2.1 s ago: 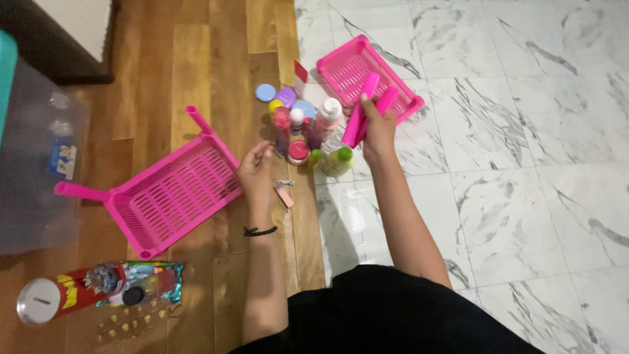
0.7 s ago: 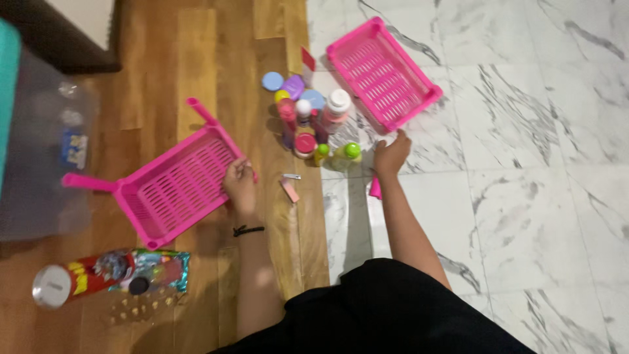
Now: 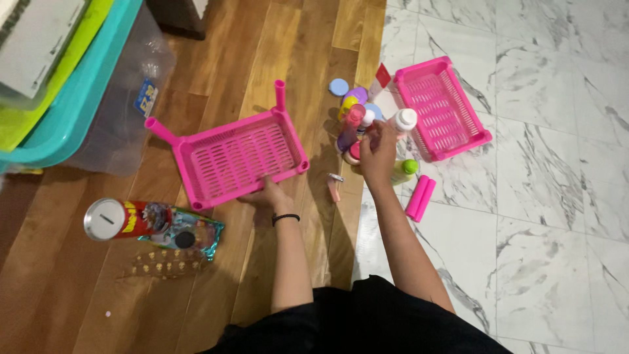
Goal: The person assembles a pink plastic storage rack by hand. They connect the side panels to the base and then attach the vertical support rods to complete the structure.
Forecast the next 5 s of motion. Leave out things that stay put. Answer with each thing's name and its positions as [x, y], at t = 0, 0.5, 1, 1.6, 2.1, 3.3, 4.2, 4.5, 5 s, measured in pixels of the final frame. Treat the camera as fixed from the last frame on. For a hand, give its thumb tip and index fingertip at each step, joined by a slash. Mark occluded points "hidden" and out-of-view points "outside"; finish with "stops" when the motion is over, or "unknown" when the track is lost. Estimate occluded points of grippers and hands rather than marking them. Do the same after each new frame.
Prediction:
pink slotted basket tray: [241, 159] [243, 147] [244, 148] [250, 144] [261, 173] [272, 206] [275, 208] [280, 205] [278, 200]
long pink rod: [280, 94] [314, 119] [319, 148] [322, 152] [325, 142] [346, 158] [385, 109] [479, 137] [441, 204]
long pink rod: [162, 132] [207, 76] [240, 71] [264, 74] [274, 101] [321, 146] [375, 96] [469, 134] [454, 166]
left hand: [265, 171]/[232, 185] [247, 170]/[229, 160] [240, 172]/[220, 155] [244, 171]/[214, 149] [237, 198]/[224, 187] [318, 158]/[318, 142] [321, 167]/[315, 151] [321, 162]/[305, 144] [322, 166]/[304, 147]
right hand: [366, 137]/[376, 122] [337, 151]/[344, 140] [307, 167]/[313, 154] [306, 164]/[317, 163] [313, 148]/[317, 150] [334, 166]/[338, 155] [361, 109]/[357, 108] [449, 136]/[454, 133] [428, 208]/[431, 211]

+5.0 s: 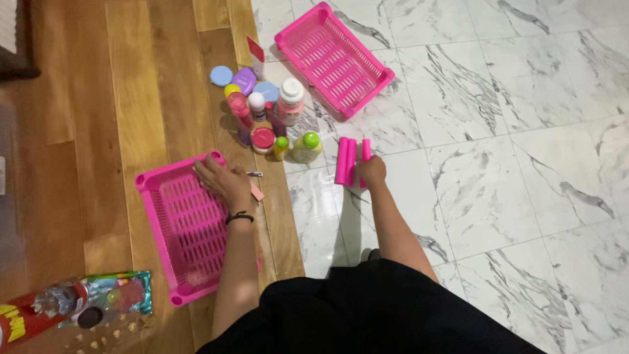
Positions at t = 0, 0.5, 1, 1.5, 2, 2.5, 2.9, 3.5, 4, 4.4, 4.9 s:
pink slotted basket tray: [195, 226] [197, 226] [195, 227] [183, 218] [153, 169] [119, 174] [145, 201] [136, 206] [128, 179] [175, 148] [176, 165]
long pink rod: [348, 126] [355, 145] [360, 157] [351, 164] stops
short pink rack foot: hidden hidden hidden hidden [146, 76] [157, 109] [149, 133] [135, 148] [194, 95] hidden hidden
short pink rack foot: hidden hidden hidden hidden hidden hidden hidden hidden [146, 97] [210, 79] [211, 118]
left hand: [237, 167]/[207, 155] [242, 175]/[211, 163] [242, 178]/[216, 174] [214, 177]/[192, 163] [156, 138]/[124, 105] [156, 172]/[139, 131] [151, 171]/[136, 137] [141, 175]/[109, 141] [105, 167]/[71, 139] [154, 167]/[148, 146] [105, 155]/[124, 134]
right hand: [362, 162]/[367, 163] [363, 157]/[373, 158] [362, 159]/[367, 161] [375, 130]/[386, 128] [250, 65]/[254, 51] [147, 125]/[140, 87] [133, 138]/[143, 114] [114, 152]/[121, 127] [174, 93]/[181, 90] [210, 76]/[209, 71] [198, 121]/[198, 103]

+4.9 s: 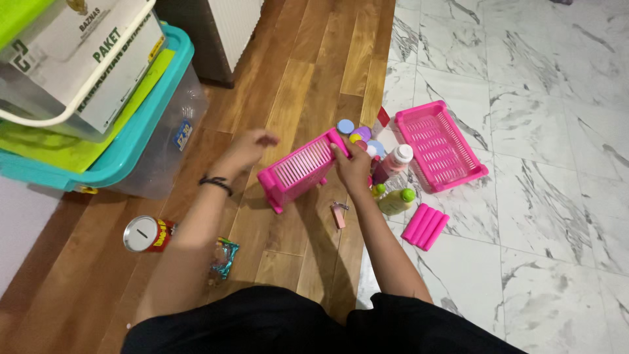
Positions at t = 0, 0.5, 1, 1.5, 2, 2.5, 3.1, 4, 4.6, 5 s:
pink slotted basket tray: [303, 170] [302, 172] [303, 177] [303, 177] [302, 177] [299, 178] [311, 176] [313, 174] [304, 174] [288, 170]
short pink rack foot: hidden hidden hidden hidden hidden [444, 153] [438, 189] [431, 228] [434, 223] [434, 223]
short pink rack foot: [342, 148] [337, 147] [337, 148] [337, 150] [333, 150] [335, 159] [337, 156] [343, 161] [338, 163] [331, 162]
left hand: [264, 147]/[281, 139] [323, 143]/[328, 135] [321, 147]/[330, 136] [320, 145]/[330, 137] [316, 148]/[327, 138] [311, 151]/[323, 138] [316, 149]/[325, 135] [321, 152]/[330, 138] [313, 156]/[328, 141] [309, 155]/[319, 140]
right hand: [333, 146]/[338, 135] [341, 152]/[347, 144] [327, 146]/[334, 143] [325, 147]/[331, 144] [324, 146]/[329, 144] [435, 158]/[448, 137] [431, 235]/[436, 232] [389, 219]/[416, 210] [421, 151]/[427, 147] [341, 150]/[338, 152]

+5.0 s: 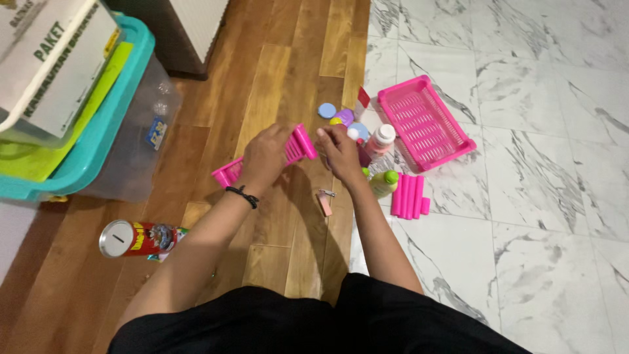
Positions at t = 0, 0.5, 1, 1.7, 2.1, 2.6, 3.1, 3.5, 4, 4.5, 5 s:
pink slotted basket tray: [263, 159] [258, 165] [253, 168] [269, 141] [273, 159] [265, 164] [261, 165] [247, 175] [248, 174] stops
short pink rack foot: [309, 148] [297, 139] [290, 142] hidden hidden hidden hidden hidden [436, 171] [435, 181] hidden
short pink rack foot: hidden hidden hidden [320, 116] [327, 131] [317, 133] [311, 142] [308, 150] [311, 159] stops
left hand: [285, 141]/[294, 125] [285, 149]/[289, 130] [279, 146]/[284, 131] [237, 132]/[240, 120] [219, 160]/[221, 151] [208, 182]/[215, 168] [246, 157]/[248, 141] [287, 158]/[289, 143] [298, 168]/[291, 148] [287, 152]/[294, 144] [290, 150]/[295, 142]
right hand: [321, 133]/[319, 135] [294, 136]/[300, 132] [288, 143]/[296, 132] [347, 132]/[341, 130] [332, 140]/[341, 131] [319, 141]/[322, 140] [312, 150]/[317, 153] [314, 160]/[321, 155] [430, 172]/[448, 159] [429, 184]/[444, 172] [432, 173]/[445, 168]

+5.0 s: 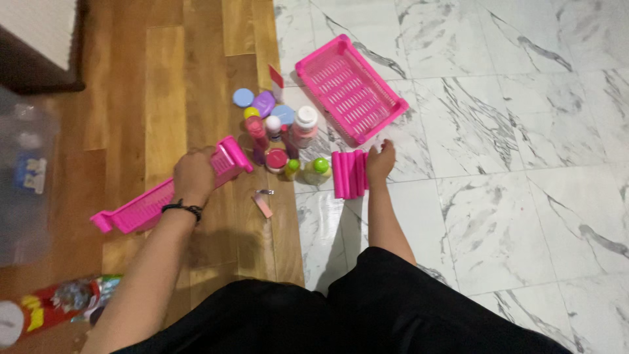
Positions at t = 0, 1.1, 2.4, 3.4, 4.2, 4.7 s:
pink slotted basket tray: [167, 193] [148, 209] [162, 202] [192, 153] [184, 167] [213, 158]
short pink rack foot: [240, 157] [210, 161] [222, 160] hidden [323, 112] [390, 170]
short pink rack foot: hidden hidden hidden [235, 120] [234, 142] [262, 140]
left hand: [209, 158]/[214, 147] [196, 184]/[189, 161] [175, 170]/[176, 151] [143, 195]/[136, 166] [213, 163]/[203, 136] [238, 148]/[236, 135]
right hand: [374, 145]/[386, 138] [210, 152]/[223, 138] [213, 144]/[223, 125] [234, 123]/[234, 114] [323, 121]/[323, 87] [383, 175]/[394, 161]

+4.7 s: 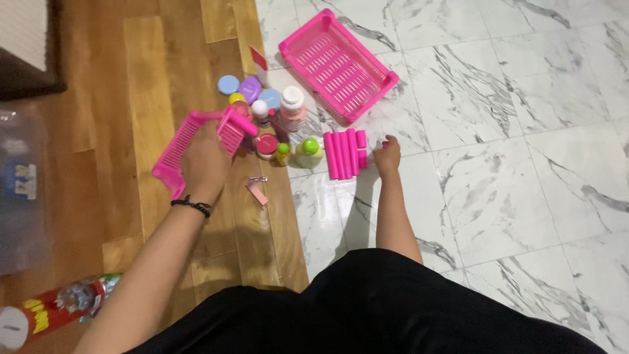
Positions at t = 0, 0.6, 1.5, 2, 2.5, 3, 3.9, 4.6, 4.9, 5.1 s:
pink slotted basket tray: [200, 149] [199, 148] [179, 167] [152, 189] [136, 204] [130, 184] [177, 172] [178, 170] [181, 177] [178, 182]
short pink rack foot: [384, 145] [373, 150] [369, 160] [369, 160] [369, 160] [369, 160] [369, 160] [369, 160] [369, 160] hidden
short pink rack foot: [248, 126] [247, 127] [227, 146] [183, 156] [171, 171] [222, 129] [377, 144] [366, 143] [366, 141] hidden
left hand: [224, 137]/[220, 123] [220, 140]/[218, 126] [192, 155]/[192, 136] [152, 182]/[153, 159] [137, 199]/[136, 174] [140, 174]/[135, 160] [233, 165]/[227, 157] [238, 163]/[232, 156] [232, 166]/[228, 159] [205, 167]/[204, 162]
right hand: [378, 150]/[388, 134] [371, 150]/[378, 140] [269, 107]/[270, 92] [174, 151]/[187, 140] [164, 170]/[172, 150] [218, 125]/[225, 108] [374, 142]/[382, 136] [377, 134]/[380, 131] [372, 97]/[376, 96] [325, 76]/[326, 70]

